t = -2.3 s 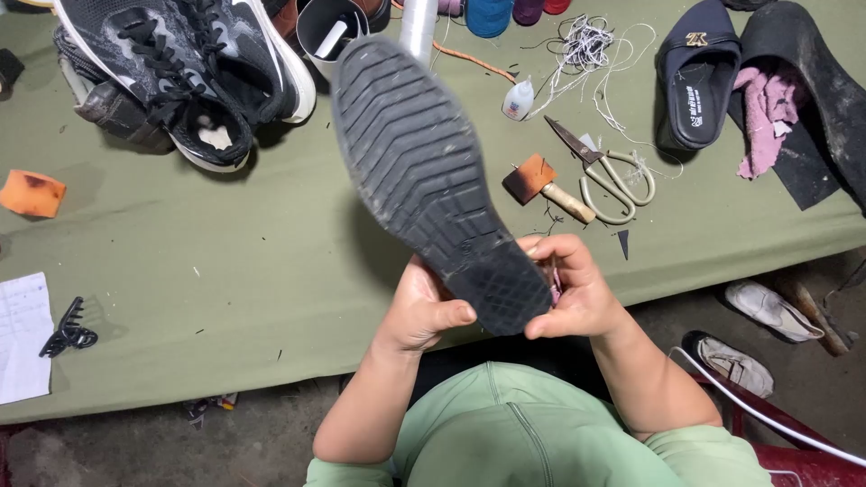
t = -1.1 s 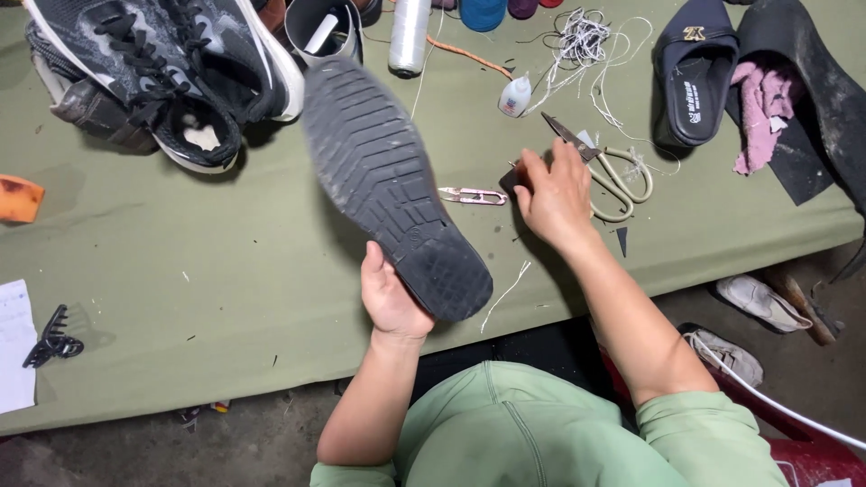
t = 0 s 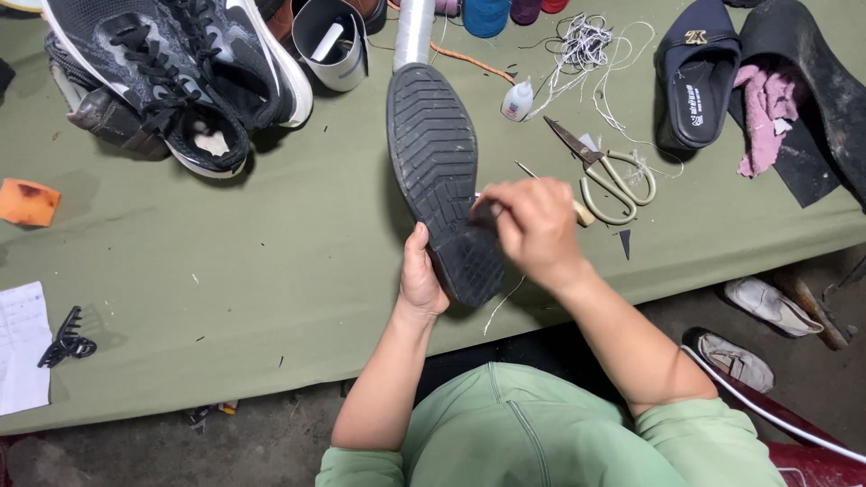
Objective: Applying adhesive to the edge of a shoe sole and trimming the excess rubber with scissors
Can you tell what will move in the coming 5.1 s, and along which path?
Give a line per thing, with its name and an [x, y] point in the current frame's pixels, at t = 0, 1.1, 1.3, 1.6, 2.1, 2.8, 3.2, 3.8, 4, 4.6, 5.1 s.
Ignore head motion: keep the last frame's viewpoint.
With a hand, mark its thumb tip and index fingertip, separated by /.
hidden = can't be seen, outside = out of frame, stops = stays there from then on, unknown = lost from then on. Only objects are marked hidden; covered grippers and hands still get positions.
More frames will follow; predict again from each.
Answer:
brown leather shoe with black sole: [441, 183] [440, 183] [430, 176] [421, 179] [435, 174] [375, 105] [375, 108] [376, 152] [396, 168] [414, 197] [400, 180]
orange sponge with dark stain: [483, 211] [471, 225] [466, 246] [479, 268] [458, 232] [501, 239] [499, 224] [558, 140] [575, 129] stops
small white glue bottle: [517, 100] [517, 100] [517, 100] [517, 100] [517, 100] [517, 100] [517, 100] [517, 100] [517, 100] [520, 95] [503, 187]
left hand: [424, 220]/[452, 196] [420, 192]/[463, 214] [404, 194]/[457, 210] [406, 207]/[439, 190] [415, 203]/[471, 212] [337, 143]/[382, 120] [362, 149]/[393, 129] [348, 180]/[384, 168] [366, 188]/[402, 177] [379, 215]/[416, 204] [384, 225]/[410, 207]
right hand: [496, 204]/[485, 193] [466, 254]/[456, 241] [465, 270]/[453, 262] [491, 286]/[475, 283] [468, 255]/[450, 253] [515, 245]/[507, 238] [515, 234]/[505, 222] [563, 152]/[558, 143] [566, 154]/[575, 134] [511, 114]/[531, 88] [516, 204]/[510, 172]

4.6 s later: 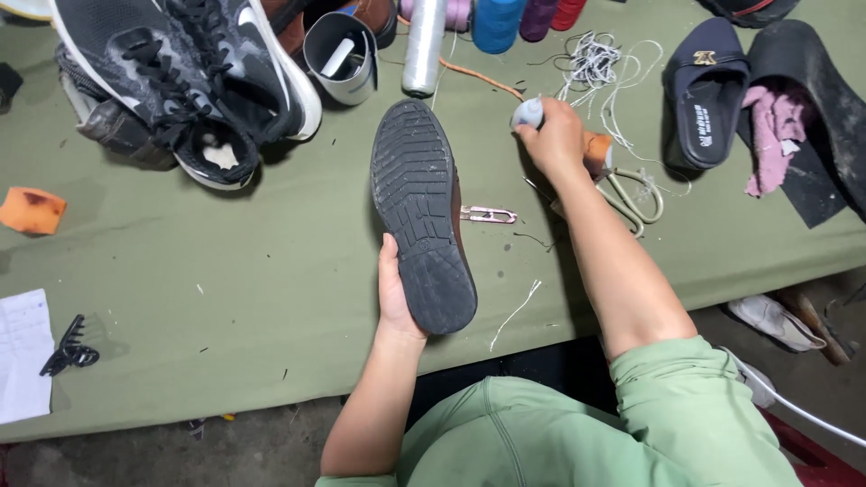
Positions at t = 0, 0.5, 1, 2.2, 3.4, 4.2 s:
brown leather shoe with black sole: [422, 216] [409, 202] [410, 201] [411, 211] [417, 214] [420, 213]
small white glue bottle: [528, 114] [516, 217] [522, 279] [517, 272] [526, 268] [524, 266]
left hand: [386, 235]/[423, 224] [392, 247]/[418, 229] [413, 267]/[411, 237] [426, 270]/[407, 254] [430, 272]/[414, 252] [433, 272]/[418, 250]
right hand: [518, 130]/[537, 105] [526, 228]/[520, 196] [534, 285]/[524, 255] [534, 276]/[523, 255] [545, 264]/[531, 253] [546, 255]/[533, 244]

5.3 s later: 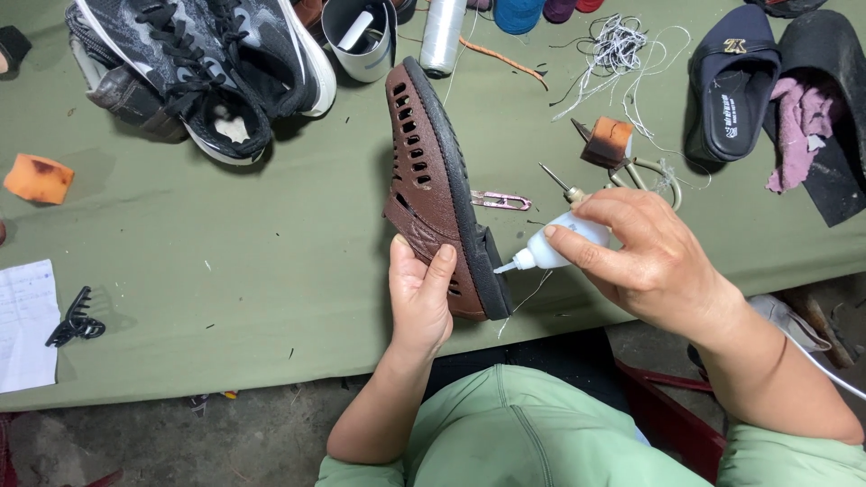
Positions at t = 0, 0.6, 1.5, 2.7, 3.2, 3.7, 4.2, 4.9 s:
small white glue bottle: [558, 243] [561, 236] [561, 247] [562, 264] [562, 261] [559, 256] [561, 252] [563, 277]
left hand: [446, 247]/[432, 222] [451, 246]/[438, 223] [446, 243]/[430, 213] [438, 241]/[421, 212] [441, 244]/[425, 213] [445, 246]/[429, 214] [447, 248]/[430, 214] [426, 234]/[412, 208]
right hand: [574, 238]/[555, 231] [573, 233]/[560, 223] [576, 241]/[558, 234] [580, 258]/[557, 256] [574, 257]/[557, 253] [572, 255]/[558, 248] [579, 250]/[558, 243] [576, 272]/[559, 271]

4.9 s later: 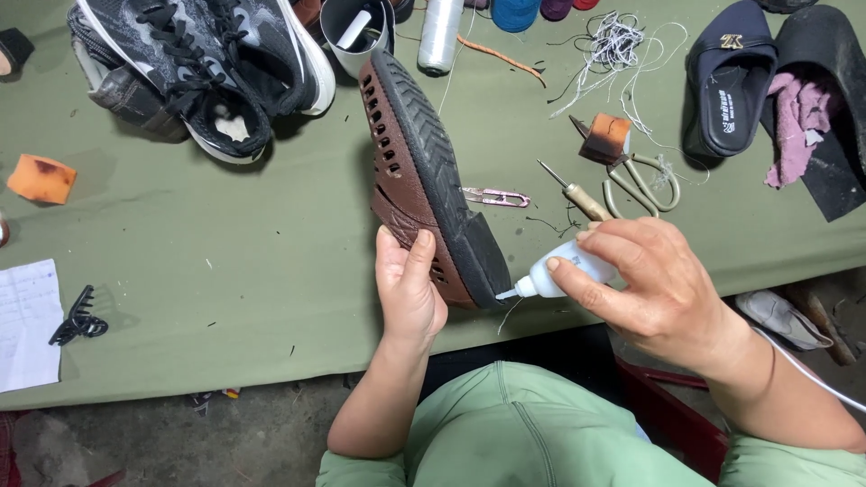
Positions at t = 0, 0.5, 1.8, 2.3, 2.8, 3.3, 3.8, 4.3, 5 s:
brown leather shoe with black sole: [426, 183] [422, 187] [431, 189] [448, 186] [428, 189] [452, 199] [470, 187] [434, 194] [445, 202]
small white glue bottle: [560, 271] [557, 269] [553, 256] [556, 247] [577, 246] [537, 274] [545, 272] [559, 263] [549, 262]
left hand: [425, 230]/[411, 204] [414, 228]/[404, 204] [428, 237]/[413, 207] [441, 248]/[428, 210] [395, 231]/[425, 209] [434, 266]/[446, 218] [463, 265]/[462, 201] [430, 271]/[441, 225] [435, 288]/[455, 235]
right hand: [573, 266]/[556, 265] [576, 271]/[557, 262] [568, 253]/[549, 247] [566, 244]/[555, 235] [593, 253]/[588, 224] [550, 279]/[523, 261] [553, 288]/[543, 264] [555, 287]/[547, 245] [551, 275]/[547, 245]

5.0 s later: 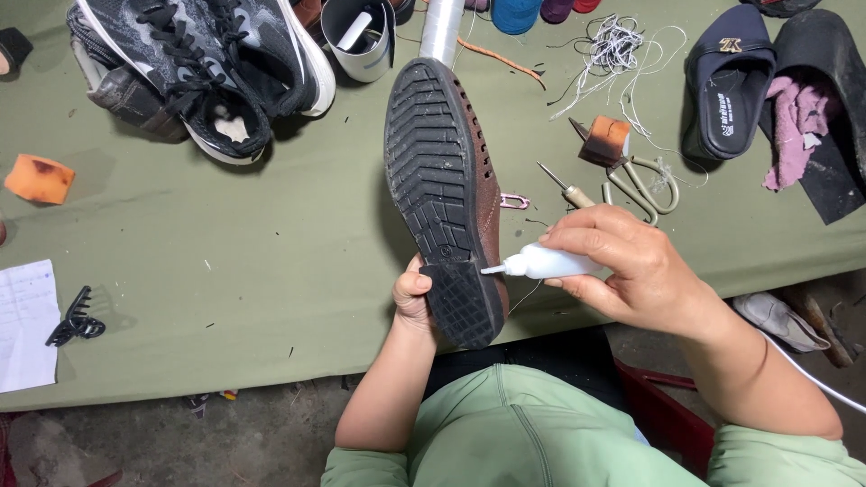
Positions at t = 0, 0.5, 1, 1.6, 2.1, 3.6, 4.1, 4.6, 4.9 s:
brown leather shoe with black sole: [444, 203] [449, 203] [453, 203] [441, 199] [440, 198] [432, 188] [436, 188] [430, 188] [412, 198]
small white glue bottle: [547, 262] [549, 263] [555, 265] [558, 272] [562, 272] [555, 270] [559, 265] [565, 269] [574, 268]
left hand: [433, 289]/[453, 236] [438, 290]/[457, 234] [440, 286]/[470, 242] [435, 277]/[462, 234] [434, 276]/[462, 234] [436, 266]/[440, 219] [437, 264]/[441, 220] [429, 250]/[450, 220] [411, 242]/[427, 211]
right hand: [549, 275]/[545, 246] [555, 275]/[545, 249] [568, 275]/[551, 248] [570, 284]/[551, 261] [575, 277]/[557, 263] [560, 281]/[552, 258] [567, 277]/[561, 254] [581, 284]/[566, 254] [574, 281]/[580, 254]

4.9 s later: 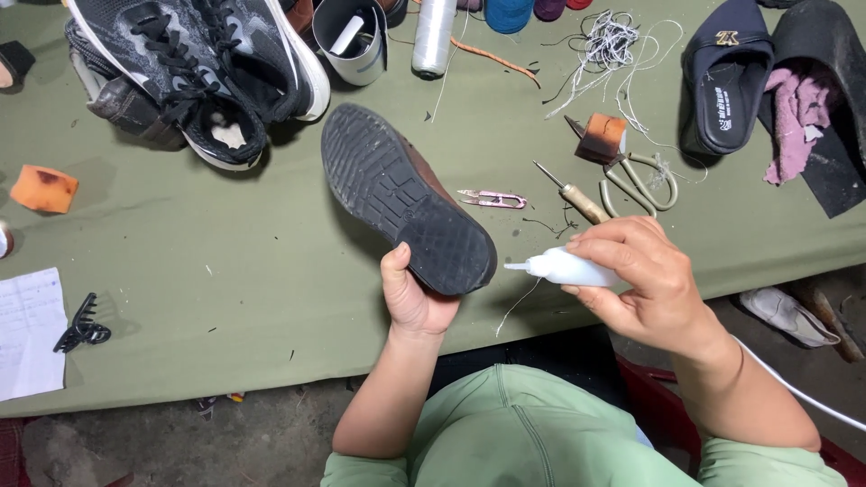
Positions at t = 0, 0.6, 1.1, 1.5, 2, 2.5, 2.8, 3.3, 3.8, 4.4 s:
brown leather shoe with black sole: [406, 200] [400, 207] [400, 212] [403, 209] [397, 207] [386, 211] [374, 215] [370, 212] [391, 202] [399, 192]
small white glue bottle: [568, 268] [555, 265] [558, 259] [562, 259] [563, 263] [539, 281] [539, 278] [552, 268] [537, 288] [544, 291]
left hand: [406, 245]/[422, 213] [405, 247]/[419, 214] [407, 249]/[418, 213] [407, 250]/[419, 215] [406, 244]/[415, 209] [410, 247]/[411, 213] [405, 249]/[399, 214] [407, 246]/[389, 215] [406, 237]/[353, 210] [410, 241]/[362, 208]
right hand: [569, 281]/[573, 253] [551, 275]/[558, 253] [555, 269]/[561, 242] [556, 269]/[563, 243] [557, 277]/[560, 245] [536, 294]/[532, 264] [537, 291]/[536, 261] [545, 283]/[547, 252] [532, 302]/[531, 272] [539, 303]/[538, 276]

